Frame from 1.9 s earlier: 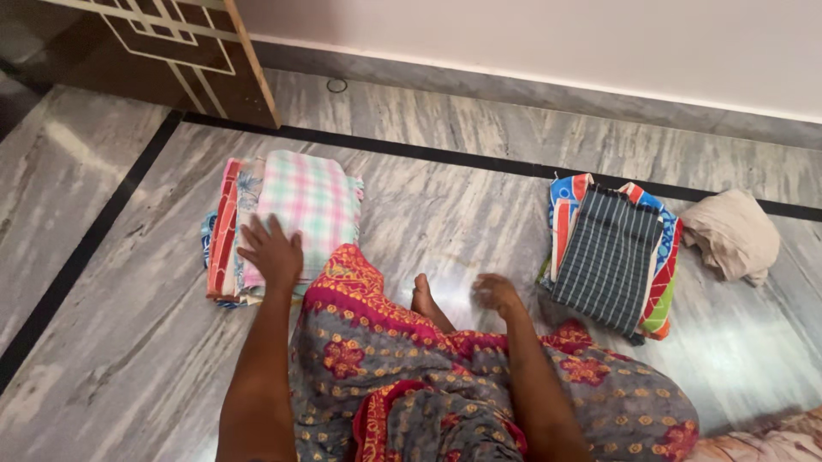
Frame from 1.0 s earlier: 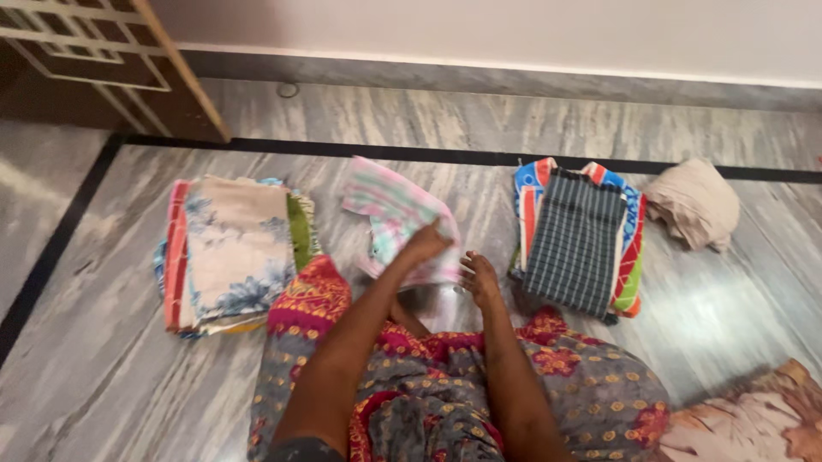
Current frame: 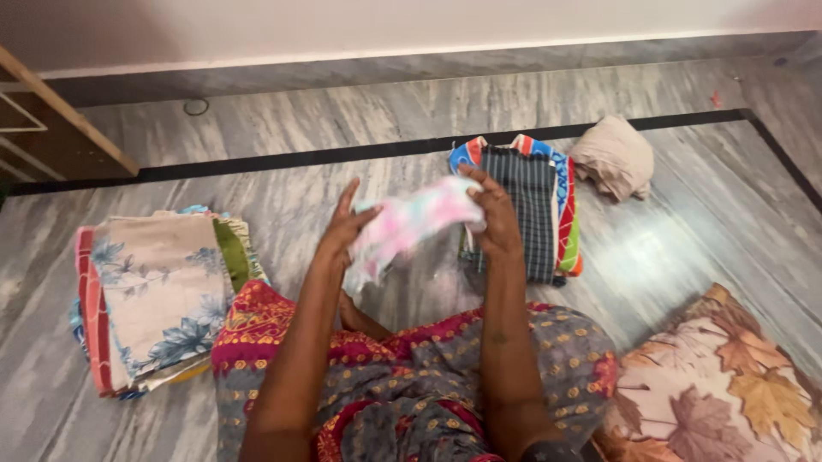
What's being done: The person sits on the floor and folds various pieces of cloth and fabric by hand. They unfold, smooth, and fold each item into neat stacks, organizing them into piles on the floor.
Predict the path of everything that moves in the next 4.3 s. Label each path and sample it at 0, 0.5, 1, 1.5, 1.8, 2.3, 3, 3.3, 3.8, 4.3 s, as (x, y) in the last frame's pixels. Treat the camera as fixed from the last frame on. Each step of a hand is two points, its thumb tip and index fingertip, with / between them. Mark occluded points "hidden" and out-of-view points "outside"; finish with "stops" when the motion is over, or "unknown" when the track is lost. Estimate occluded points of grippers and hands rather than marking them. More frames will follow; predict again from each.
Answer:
pink and green plaid towel: (414, 221) (575, 108) (515, 216) stops
beige cloth with gray-blue flowers and green edge: (163, 293) (163, 293) (163, 293) (163, 293) (163, 293) (163, 293) (163, 260) (271, 155) (361, 182) (366, 234)
left hand: (376, 213)/(361, 187) (518, 107)/(519, 76) (386, 247)/(382, 231) (201, 294)/(165, 276) (162, 303)/(104, 291) (236, 307)/(234, 280) (168, 245)/(176, 211) (268, 122)/(252, 66) (305, 225)/(294, 189) (346, 217)/(338, 194)
right hand: (468, 193)/(462, 171) (655, 111)/(656, 79) (524, 252)/(518, 236) (421, 237)/(415, 227) (426, 259)/(422, 259) (412, 271)/(409, 266) (411, 272)/(406, 266) (409, 275)/(405, 266) (421, 254)/(423, 247) (427, 253)/(431, 246)

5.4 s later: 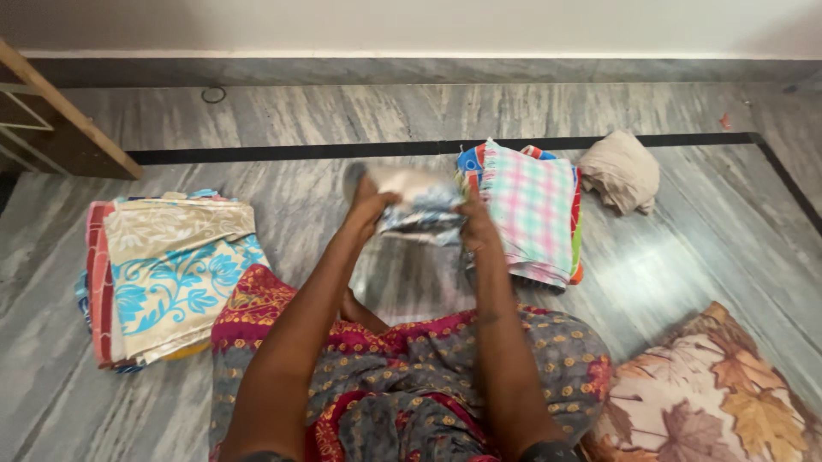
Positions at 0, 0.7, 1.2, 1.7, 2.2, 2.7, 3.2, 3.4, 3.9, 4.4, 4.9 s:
beige cloth with gray-blue flowers and green edge: (414, 205) (512, 200) (521, 204) stops
cream cloth with turquoise flowers: (180, 276) (180, 276) (180, 276) (196, 268) (310, 221) (379, 241) (387, 234) (384, 237) (398, 244) (427, 247) (373, 298)
left hand: (398, 200)/(384, 174) (385, 237)/(373, 219) (193, 313)/(140, 295) (195, 283)/(161, 283) (308, 190)/(304, 180) (343, 255)/(332, 247) (373, 251)/(368, 241) (423, 265)/(425, 249) (356, 270)/(332, 252) (324, 234)/(335, 229) (386, 320)/(381, 297)
right hand: (457, 209)/(459, 181) (520, 222)/(537, 203) (447, 257)/(449, 239) (412, 300)/(403, 278) (405, 271)/(406, 262) (441, 248)/(447, 242) (403, 246)/(404, 242) (431, 237)/(435, 221) (457, 243)/(458, 211) (527, 235)/(536, 202) (388, 298)/(375, 264)

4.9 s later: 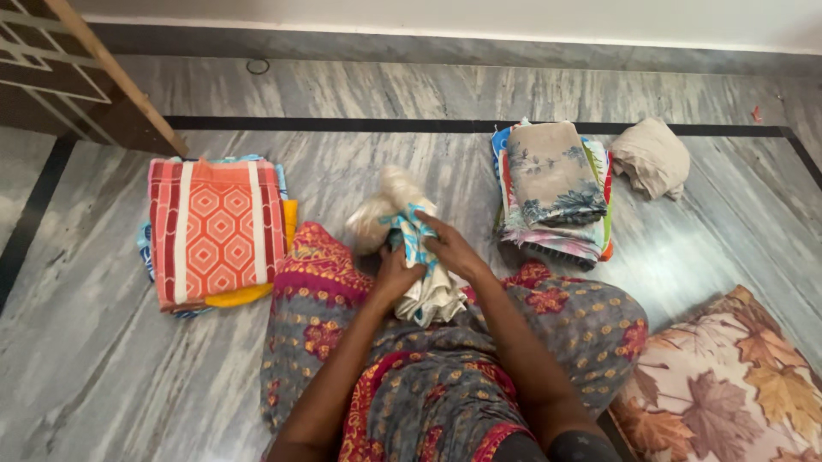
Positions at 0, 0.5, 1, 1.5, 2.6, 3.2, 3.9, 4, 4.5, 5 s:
cream cloth with turquoise flowers: (411, 244) (415, 246) (577, 121) (621, 180) stops
orange and teal geometric cloth: (217, 231) (217, 231) (217, 231) (217, 231) (287, 175) (441, 117) (427, 197) (426, 202) (482, 130) (599, 128)
left hand: (422, 266)/(418, 245) (435, 283)/(430, 256) (360, 209)/(360, 197) (231, 250)/(194, 235) (272, 149)/(272, 149) (397, 140)/(397, 129) (406, 234)/(382, 211) (408, 230)/(395, 219) (449, 108)/(448, 104) (546, 167)/(544, 156)
right hand: (428, 241)/(417, 209) (441, 230)/(439, 205) (627, 131)/(630, 110) (551, 171)/(561, 147) (400, 199)/(396, 196) (482, 142)/(489, 104) (448, 229)/(470, 211) (452, 221)/(470, 203) (541, 119)/(537, 102) (644, 183)/(659, 155)

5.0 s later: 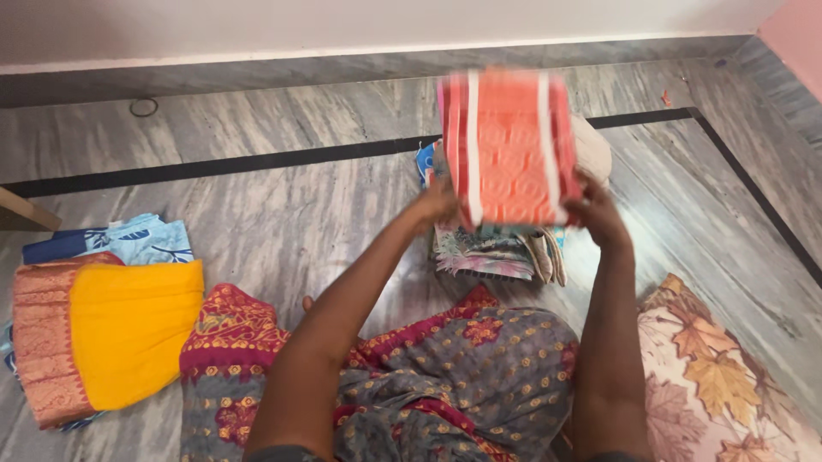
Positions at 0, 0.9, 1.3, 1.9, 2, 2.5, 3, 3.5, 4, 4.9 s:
orange and teal geometric cloth: (510, 148) (492, 197) (492, 197) (492, 197) (492, 197) (492, 188) (491, 178) (336, 252) (310, 257) (306, 254)
yellow saree with pink border: (107, 336) (107, 336) (111, 334) (49, 363) (51, 372) stops
left hand: (465, 196)/(462, 182) (193, 337)/(158, 314) (210, 312)/(203, 301) (170, 336)/(164, 323) (194, 292)/(192, 278) (311, 287)/(310, 273) (314, 280)/(310, 267) (259, 230)/(282, 234) (229, 232)/(245, 250) (258, 265)/(258, 243)
right hand: (561, 200)/(571, 168) (345, 299)/(344, 274) (351, 311)/(342, 291) (511, 194)/(512, 186) (530, 214)/(526, 214) (506, 221)/(502, 224) (503, 174)/(519, 171) (304, 299)/(301, 275) (386, 287)/(399, 260) (383, 237)/(388, 211)

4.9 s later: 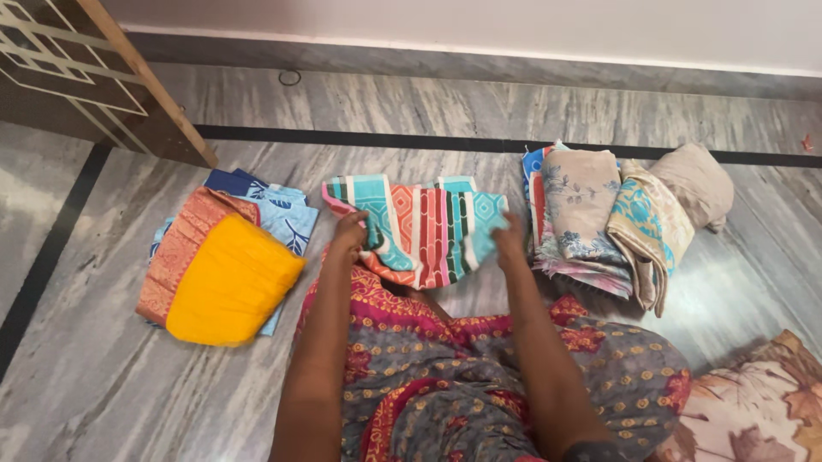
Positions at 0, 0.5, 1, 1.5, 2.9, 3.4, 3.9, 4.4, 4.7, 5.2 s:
cream cloth with turquoise flowers: (650, 231) (650, 231) (650, 231) (666, 235) (705, 209) (645, 229) (470, 170) (418, 194) (409, 215) (396, 205)
orange and teal geometric cloth: (415, 231) (379, 216) (230, 172) (218, 238) (200, 241) stops
left hand: (367, 231)/(370, 212) (372, 213)/(369, 200) (191, 203)/(180, 180) (222, 244)/(208, 227) (384, 294)/(383, 246) (489, 214)/(469, 137) (381, 94)/(393, 59) (370, 222)/(396, 193) (396, 266)/(366, 245) (404, 231)/(397, 227)
right hand: (488, 232)/(497, 208) (395, 260)/(384, 222) (512, 224)/(510, 207) (605, 239)/(620, 218) (740, 141)/(727, 119) (699, 68)/(682, 19) (590, 51)/(572, 35) (495, 203)/(488, 191) (457, 222)/(462, 213) (434, 234)/(446, 218)

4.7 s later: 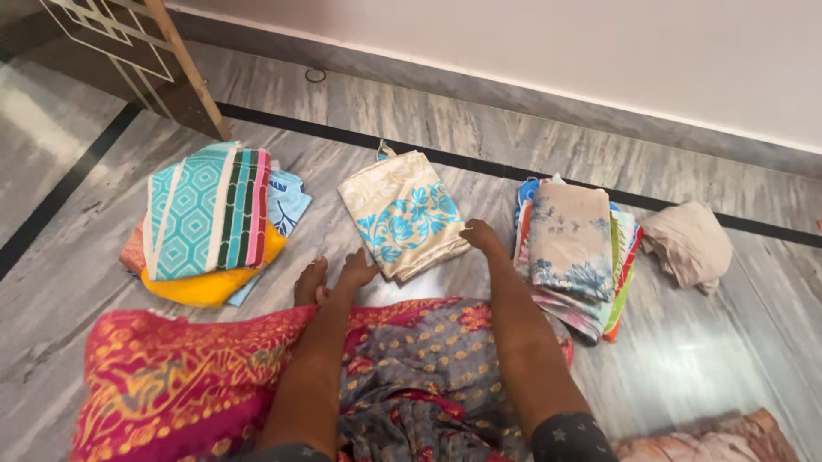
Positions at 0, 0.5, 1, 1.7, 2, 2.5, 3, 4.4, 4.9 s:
beige cloth with gray-blue flowers and green edge: (572, 241) (572, 241) (572, 241) (572, 241) (572, 241) (572, 241) (558, 231) (401, 213) (410, 212)
cream cloth with turquoise flowers: (405, 216) (396, 209) (313, 138) (219, 200) stops
left hand: (387, 263)/(362, 240) (400, 232)/(395, 227) (299, 155)/(299, 157) (348, 229)/(349, 219) (379, 200)/(377, 190) (454, 238)/(462, 230) (561, 258)/(563, 235) (351, 223)/(335, 202) (357, 249)/(343, 235)
right hand: (452, 231)/(459, 223) (429, 240)/(445, 226) (334, 169)/(338, 156) (377, 341)/(383, 346) (374, 366)/(375, 364) (555, 258)/(577, 250) (591, 247)/(602, 239) (422, 243)/(411, 222) (414, 226)/(409, 215)

